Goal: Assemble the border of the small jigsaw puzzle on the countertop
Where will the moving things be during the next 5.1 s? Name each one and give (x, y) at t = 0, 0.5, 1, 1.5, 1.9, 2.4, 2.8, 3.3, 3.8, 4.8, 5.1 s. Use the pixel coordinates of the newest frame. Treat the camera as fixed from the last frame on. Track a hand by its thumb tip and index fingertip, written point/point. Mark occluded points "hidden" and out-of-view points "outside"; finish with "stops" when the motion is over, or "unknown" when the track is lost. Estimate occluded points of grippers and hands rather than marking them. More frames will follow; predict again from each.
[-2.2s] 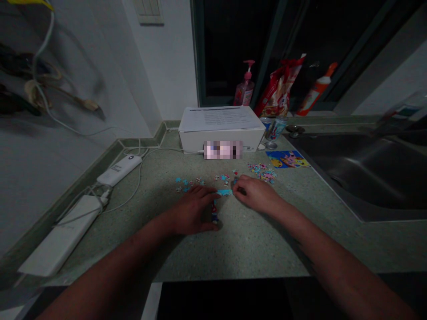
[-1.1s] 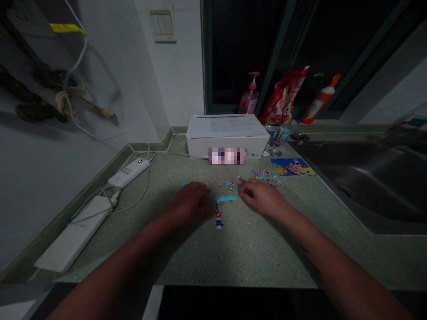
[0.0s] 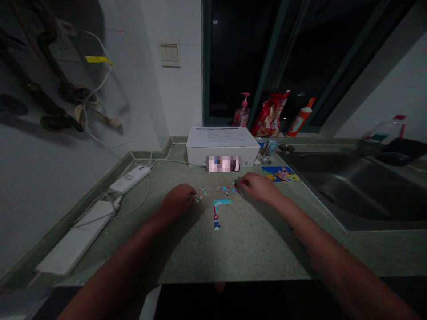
left hand: (191, 197)/(194, 197) (187, 204)/(189, 204) (189, 201)/(191, 203) (180, 193)/(181, 195) (181, 195)/(183, 195) (180, 197)/(182, 199) (180, 196)/(183, 198) (183, 194)/(185, 196) (190, 195)/(194, 194) (193, 194)/(198, 193) (191, 196)/(197, 198)
right hand: (242, 185)/(239, 185) (241, 193)/(240, 193) (242, 193)/(240, 194) (242, 193)/(241, 194) (242, 190)/(240, 192) (244, 192)/(241, 193) (244, 191)/(240, 193) (243, 191)/(240, 193) (242, 191)/(239, 192) (241, 187)/(239, 187) (236, 187)/(232, 183)

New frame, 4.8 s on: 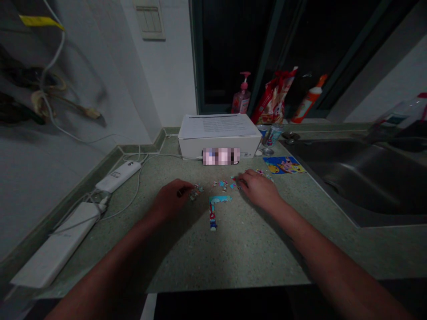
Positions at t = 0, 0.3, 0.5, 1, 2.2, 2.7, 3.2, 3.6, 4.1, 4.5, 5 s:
light blue puzzle piece: hidden hidden hidden hidden hidden hidden hidden (187, 191) (205, 193) (209, 197) (232, 190)
left hand: (188, 191)/(193, 189) (185, 193)/(192, 194) (184, 193)/(191, 194) (173, 188)/(180, 188) (173, 187)/(175, 187) (176, 186)/(180, 186) (185, 193)/(189, 193) (186, 194)/(187, 195) (200, 194)/(202, 193) (206, 201)/(205, 200) (211, 212)/(215, 207)
right hand: (241, 181)/(238, 181) (235, 181)/(230, 176) (236, 181)/(231, 178) (236, 183)/(231, 180) (235, 184)/(230, 181) (236, 184)/(231, 181) (236, 184)/(230, 180) (236, 184)/(230, 181) (214, 199)/(210, 189) (213, 202)/(208, 197) (237, 193)/(232, 190)

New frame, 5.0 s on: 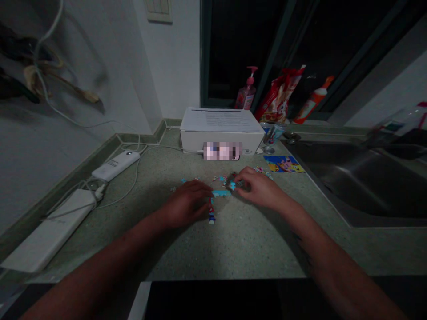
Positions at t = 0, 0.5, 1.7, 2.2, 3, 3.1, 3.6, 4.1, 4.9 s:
light blue puzzle piece: hidden hidden hidden (184, 181) (183, 182) (194, 184) (211, 202) (211, 205) (236, 191)
left hand: (211, 206)/(215, 201) (213, 219)/(214, 211) (208, 204)/(212, 198) (177, 183)/(183, 180) (180, 183)/(180, 184) (192, 187)/(191, 188) (207, 196)/(205, 197) (210, 201)/(206, 198) (213, 213)/(217, 207)
right hand: (237, 189)/(232, 186) (238, 195)/(234, 193) (238, 192)/(235, 193) (238, 193)/(234, 193) (235, 187)/(232, 190) (229, 187)/(225, 188) (214, 206)/(211, 200) (213, 209)/(208, 199) (240, 195)/(236, 191)

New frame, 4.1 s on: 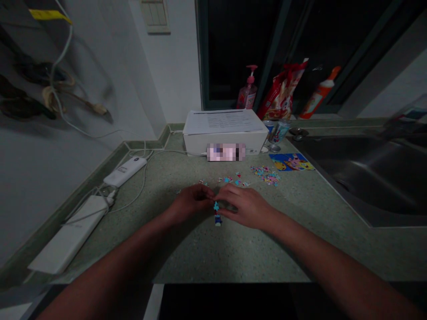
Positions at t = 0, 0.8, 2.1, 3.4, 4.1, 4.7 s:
light blue puzzle piece: (216, 206) (242, 192) (238, 195) stops
left hand: (215, 202)/(212, 200) (219, 214)/(223, 209) (189, 186)/(194, 188) (191, 188)/(195, 190) (176, 186)/(177, 188) (175, 190)/(176, 191)
right hand: (218, 210)/(213, 201) (246, 196)/(242, 192) (241, 182)/(237, 179) (249, 185)/(245, 185) stops

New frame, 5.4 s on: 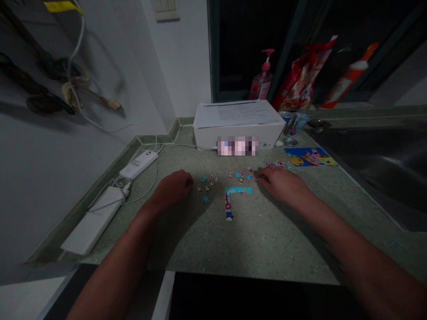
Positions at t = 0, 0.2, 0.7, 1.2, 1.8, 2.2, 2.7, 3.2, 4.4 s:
light blue puzzle piece: (206, 199) (206, 199) (206, 199) (206, 199) (227, 198) (254, 183) (254, 189) stops
left hand: (187, 183)/(191, 186) (197, 179)/(202, 177) (196, 180)/(199, 180) (201, 201)/(207, 201) (222, 198)/(220, 196) (230, 208)/(233, 201) (230, 219)/(235, 205) stops
right hand: (261, 178)/(258, 179) (261, 179)/(259, 182) (260, 178)/(257, 180) (260, 178)/(257, 181) (228, 203)/(223, 197) (257, 186)/(253, 183) (260, 192)/(257, 190) (259, 192)/(257, 190) (257, 190)/(253, 189)

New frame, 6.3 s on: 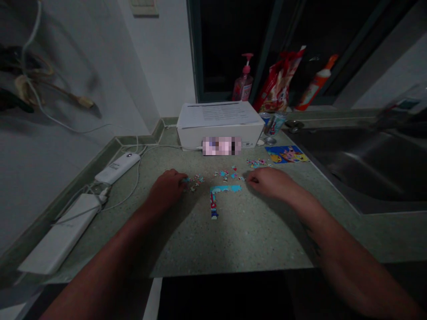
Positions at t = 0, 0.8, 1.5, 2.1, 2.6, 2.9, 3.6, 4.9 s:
light blue puzzle piece: (187, 179) (196, 178) (216, 192) (243, 187) stops
left hand: (183, 182)/(187, 181) (191, 181)/(195, 179) (211, 194)/(211, 193) (217, 215)/(218, 204) (217, 215)/(217, 205) (217, 215)/(218, 205) (217, 216)/(216, 207) (215, 222)/(218, 214)
right hand: (252, 182)/(249, 186) (229, 184)/(226, 185) (223, 195)/(218, 191) (249, 189)/(245, 186) (248, 189)/(244, 187) (248, 189)/(244, 188) (246, 185)/(241, 189) (250, 187)/(247, 190)

